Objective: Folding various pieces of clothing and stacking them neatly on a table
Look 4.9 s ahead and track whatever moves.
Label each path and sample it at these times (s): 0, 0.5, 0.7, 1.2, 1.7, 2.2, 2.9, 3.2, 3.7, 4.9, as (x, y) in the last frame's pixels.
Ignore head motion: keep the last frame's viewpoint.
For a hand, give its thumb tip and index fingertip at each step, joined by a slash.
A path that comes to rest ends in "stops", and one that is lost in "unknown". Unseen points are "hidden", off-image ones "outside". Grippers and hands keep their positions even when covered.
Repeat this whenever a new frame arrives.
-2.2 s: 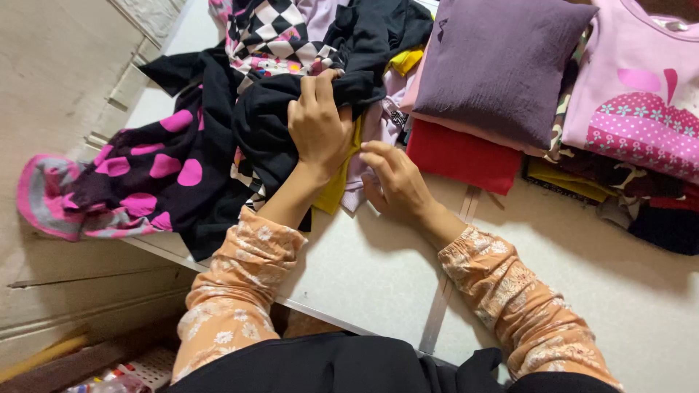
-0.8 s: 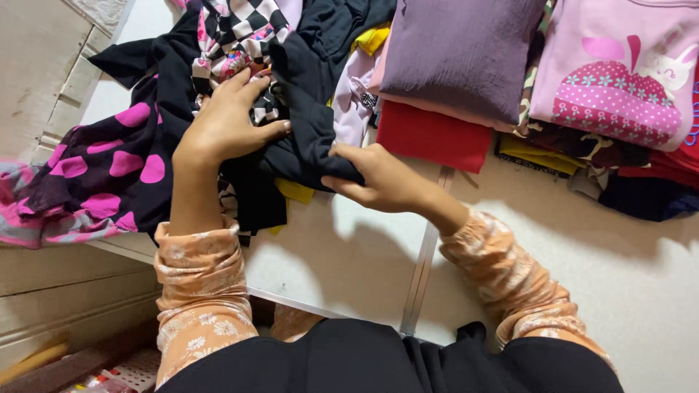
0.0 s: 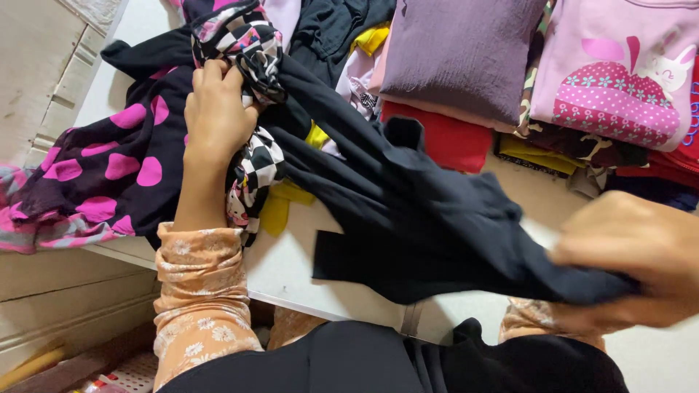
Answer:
black long-sleeved shirt: (426, 218) (519, 283) (452, 238) (428, 249) (457, 245) (457, 243) (460, 244) (457, 238) (463, 245) (561, 236)
checkered cartoon-print garment: (247, 93) (254, 99) (254, 96) (252, 98) (282, 100) (292, 111) (287, 104) (302, 88) stops
left hand: (248, 105)/(240, 79) (258, 98)/(235, 79) (260, 98)/(235, 76) (258, 97)/(233, 76) (311, 104)/(309, 69) (328, 139)/(330, 105) (313, 128)/(320, 98) (353, 128)/(358, 109) (461, 208)/(478, 163) (425, 129)/(431, 113)
right hand: (566, 319)/(558, 274) (619, 236)/(645, 225) (429, 187)/(426, 165) (361, 217)/(365, 203) (442, 206)/(432, 171) (421, 171)/(438, 102) (427, 183)/(429, 153) (452, 177)/(437, 140) (488, 195)/(488, 163) outside

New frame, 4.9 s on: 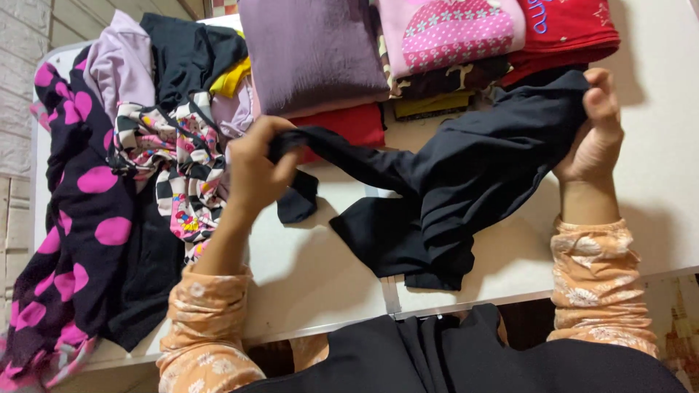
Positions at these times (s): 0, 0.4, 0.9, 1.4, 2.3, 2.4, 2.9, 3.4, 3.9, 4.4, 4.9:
black long-sleeved shirt: (453, 180) (412, 197) (409, 205) (390, 213) (369, 205) (369, 195) (372, 210) (344, 218) (351, 214) (357, 256) (372, 261)
left hand: (298, 147)/(293, 134) (265, 182)/(258, 168) (342, 195)/(344, 168) (313, 229)/(300, 207) (264, 152)/(260, 148) (260, 148)/(259, 143) (288, 163)/(292, 161) (250, 159)/(255, 152) (271, 159)/(262, 148) (242, 200)/(268, 192) (324, 208)/(311, 206)
right hand: (582, 101)/(587, 81) (536, 133)/(535, 111) (547, 153)/(537, 134) (524, 164)/(515, 145) (490, 186)/(491, 186) (481, 160)/(492, 155) (444, 172)/(450, 152) (397, 336)/(363, 335) (381, 189)/(382, 172) (393, 211)/(387, 223) (372, 239)/(364, 228)

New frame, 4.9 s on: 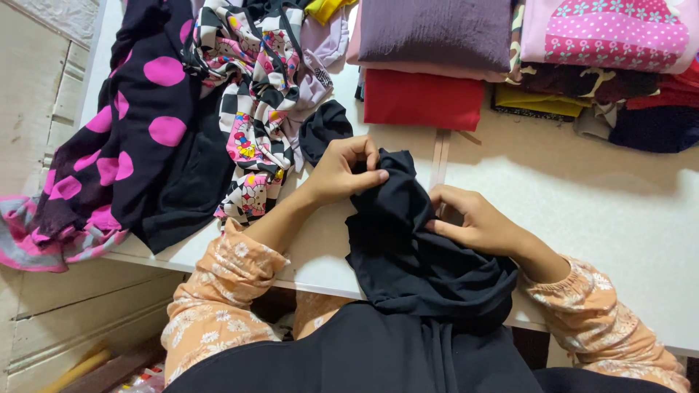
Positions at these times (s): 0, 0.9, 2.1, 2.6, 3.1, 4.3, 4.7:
black long-sleeved shirt: (421, 246) (424, 235) (425, 222) (399, 130) (445, 169) (374, 206) (394, 226)
left hand: (387, 176)/(374, 170) (389, 178)/(385, 193) (350, 155)/(347, 134) (224, 27)/(211, 9) (201, 139)/(202, 125) (309, 118)/(292, 104) (406, 169)/(408, 146)
right hand: (426, 224)/(420, 209) (451, 195)/(442, 200) (457, 222)/(470, 217) (599, 152)/(585, 128) (674, 239)/(627, 232) (504, 309)/(496, 313) (537, 276)/(515, 279)

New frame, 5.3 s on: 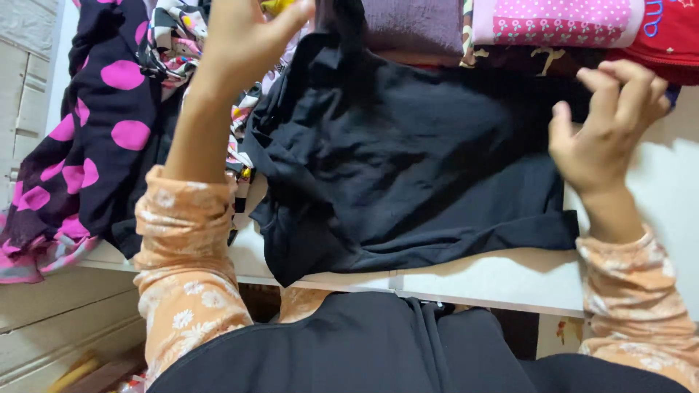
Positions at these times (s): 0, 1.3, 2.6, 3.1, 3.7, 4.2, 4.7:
black long-sleeved shirt: (410, 164) (418, 168) (423, 153) (417, 163) (411, 152) (418, 155) (420, 166)
right hand: (560, 108)/(579, 81) (493, 202)/(539, 135) (528, 250)/(534, 232) (568, 259)/(553, 244) (560, 185)/(585, 168) (569, 189)/(576, 178) (560, 203)/(582, 174)

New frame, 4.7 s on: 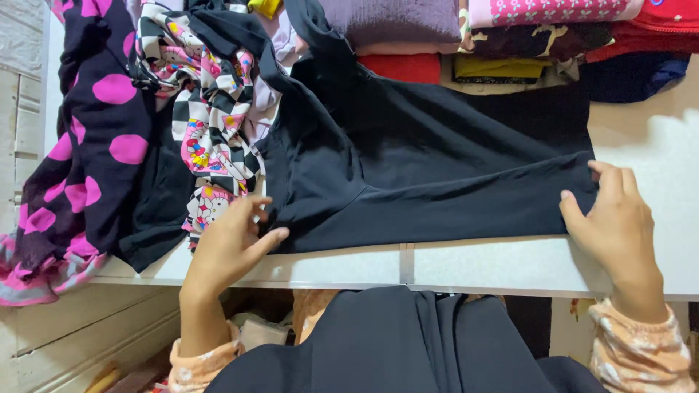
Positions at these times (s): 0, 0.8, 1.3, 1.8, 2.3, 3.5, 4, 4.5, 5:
black long-sleeved shirt: (421, 164) (409, 166) (406, 168) (406, 156) (422, 162) (436, 167) (429, 160) (426, 166) (435, 160)
left hand: (283, 233)/(270, 208) (312, 188)/(309, 149) (262, 42)/(258, 37) (389, 175)/(421, 156) (340, 209)/(346, 148) (314, 190)/(314, 187) (318, 201)/(314, 181) (313, 201)/(314, 183) (313, 195)/(312, 187)
right hand: (569, 195)/(592, 164) (511, 153)/(532, 123) (436, 191)/(441, 164) (471, 213)/(481, 128) (542, 139)/(547, 130) (612, 118)/(614, 137) (614, 103)/(591, 105) (500, 151)/(528, 138) (598, 152)/(610, 153)

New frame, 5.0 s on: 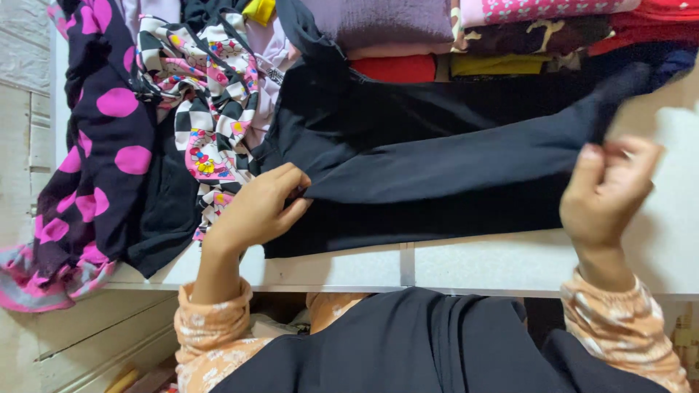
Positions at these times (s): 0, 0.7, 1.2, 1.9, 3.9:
black long-sleeved shirt: (426, 162) (423, 166) (427, 165) (429, 165) (403, 159)
left hand: (304, 203)/(303, 195) (286, 230)/(292, 227) (318, 209)/(306, 191) (365, 173)/(365, 168) (211, 35)/(196, 33)
right hand: (591, 146)/(603, 146) (607, 183)/(636, 182) (554, 174)/(624, 155) (626, 172)/(624, 168) (564, 120)/(571, 110)

